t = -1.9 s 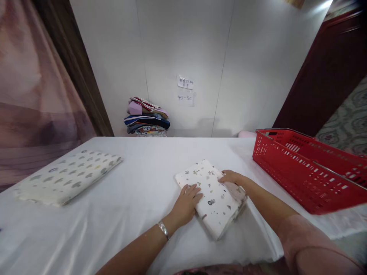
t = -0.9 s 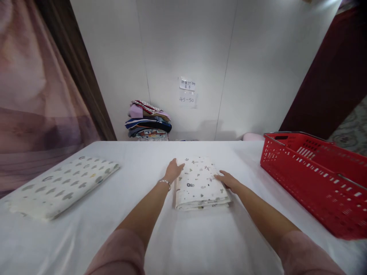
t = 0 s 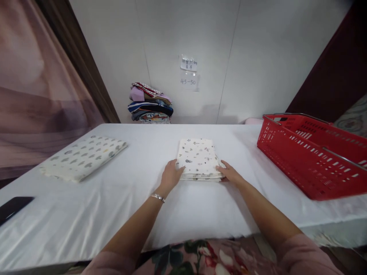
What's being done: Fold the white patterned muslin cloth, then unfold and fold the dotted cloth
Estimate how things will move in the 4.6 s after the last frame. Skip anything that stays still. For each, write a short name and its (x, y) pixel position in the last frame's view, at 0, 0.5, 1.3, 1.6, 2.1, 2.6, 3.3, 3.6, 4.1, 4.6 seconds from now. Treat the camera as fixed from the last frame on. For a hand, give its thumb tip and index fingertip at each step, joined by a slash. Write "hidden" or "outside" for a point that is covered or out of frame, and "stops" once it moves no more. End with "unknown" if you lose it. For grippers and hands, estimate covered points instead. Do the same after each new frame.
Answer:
left hand: (183, 168)/(178, 160) (214, 180)/(217, 169) (217, 171)/(217, 172) (218, 173)/(219, 171) (218, 172)/(218, 170) (219, 176)/(218, 172) (217, 172)/(218, 171) (217, 173)/(215, 169) (212, 167)/(213, 166) (213, 173)/(216, 171)
right hand: (216, 167)/(221, 161) (226, 165)/(220, 165) (225, 170)/(224, 167) (222, 174)/(222, 171) (223, 175)/(224, 177) (223, 172)/(222, 173) (222, 174)/(223, 175) (223, 172)/(221, 170) (216, 180)/(219, 180) (218, 175)/(223, 176)

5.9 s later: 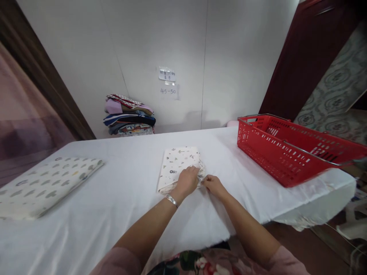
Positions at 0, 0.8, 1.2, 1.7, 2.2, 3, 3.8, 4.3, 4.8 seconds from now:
left hand: (194, 178)/(199, 173) (199, 184)/(202, 180) (192, 190)/(194, 178) (165, 190)/(167, 183) (158, 190)/(163, 183) (178, 180)/(177, 172) (177, 169)/(173, 162) (175, 170)/(171, 163) (168, 167)/(162, 163)
right hand: (203, 182)/(205, 185) (204, 175)/(207, 169) (204, 178)/(204, 171) (204, 180)/(205, 171) (200, 186)/(200, 174) (197, 189)/(195, 186) (181, 173)/(187, 164) (187, 159)/(194, 152) (193, 172)/(198, 161)

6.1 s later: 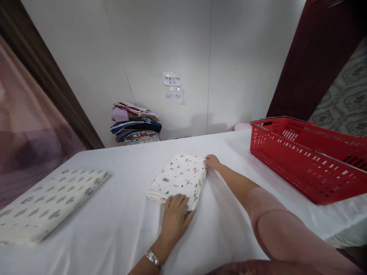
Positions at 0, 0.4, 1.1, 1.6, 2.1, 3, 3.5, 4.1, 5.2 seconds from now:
white patterned muslin cloth: (181, 179) (181, 179) (181, 183) (182, 181) (181, 181) (181, 184) (184, 183) (185, 195) (192, 202)
left hand: (191, 210)/(190, 198) (190, 211)/(192, 201) (192, 225)/(193, 205) (152, 201)/(152, 188) (148, 196)/(152, 190) (162, 193)/(165, 183) (162, 193)/(165, 184) (154, 189)/(145, 185) (160, 218)/(154, 217)
right hand: (205, 162)/(204, 160) (204, 161)/(203, 159) (176, 189)/(174, 178) (173, 220)/(169, 199) (174, 220)/(169, 200) (181, 169)/(182, 161) (193, 162)/(194, 157) (207, 178)/(212, 176) (220, 191)/(218, 179)

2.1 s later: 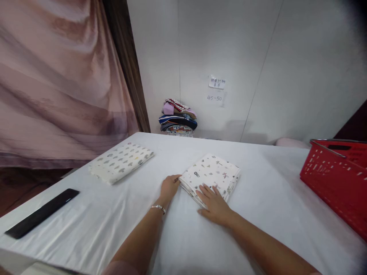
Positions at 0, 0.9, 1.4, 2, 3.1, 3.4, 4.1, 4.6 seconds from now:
white patterned muslin cloth: (210, 178) (209, 181) (211, 182) (210, 193) (218, 202) (216, 202) (216, 201) (219, 201)
left hand: (179, 180)/(182, 176) (191, 182)/(195, 175) (190, 183)/(194, 176) (186, 177)/(178, 170) (188, 203)/(182, 200) (185, 206)/(182, 206) (190, 198)/(185, 186) (188, 197)/(185, 184)
right hand: (199, 211)/(196, 191) (211, 167)/(213, 160) (224, 164)/(225, 160) (236, 186)/(241, 185) (251, 204)/(250, 191) (228, 215)/(224, 199) (220, 187)/(218, 177) (222, 182)/(223, 176)

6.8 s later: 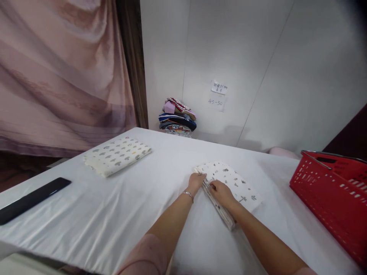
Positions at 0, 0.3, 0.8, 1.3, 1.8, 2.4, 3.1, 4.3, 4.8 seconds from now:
left hand: (206, 175)/(204, 181) (203, 176)/(203, 180) (204, 173)/(200, 176) (200, 175)/(198, 178) (197, 173)/(196, 177) (198, 172)/(195, 166) (197, 168)/(195, 171) (211, 175)/(208, 167) (205, 173)/(205, 168)
right hand: (211, 188)/(209, 187) (211, 189)/(209, 188) (210, 191)/(207, 191) (209, 192)/(206, 189) (214, 198)/(210, 197) (233, 232)/(225, 213) (252, 194)/(255, 185) (225, 197)/(225, 188) (245, 196)/(246, 188)

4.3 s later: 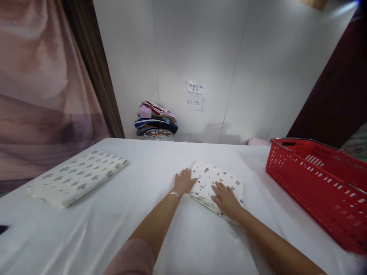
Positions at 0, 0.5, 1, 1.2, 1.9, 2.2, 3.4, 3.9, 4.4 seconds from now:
left hand: (196, 178)/(192, 170) (190, 177)/(190, 171) (187, 188)/(184, 187) (188, 198)/(183, 194) (183, 186)/(185, 187) (185, 185)/(184, 188) (185, 184)/(188, 189) (186, 179)/(188, 182) (185, 174)/(187, 176)
right hand: (212, 197)/(212, 187) (230, 192)/(230, 183) (237, 192)/(237, 179) (235, 189)/(231, 176) (190, 192)/(187, 183) (191, 192)/(188, 184) stops

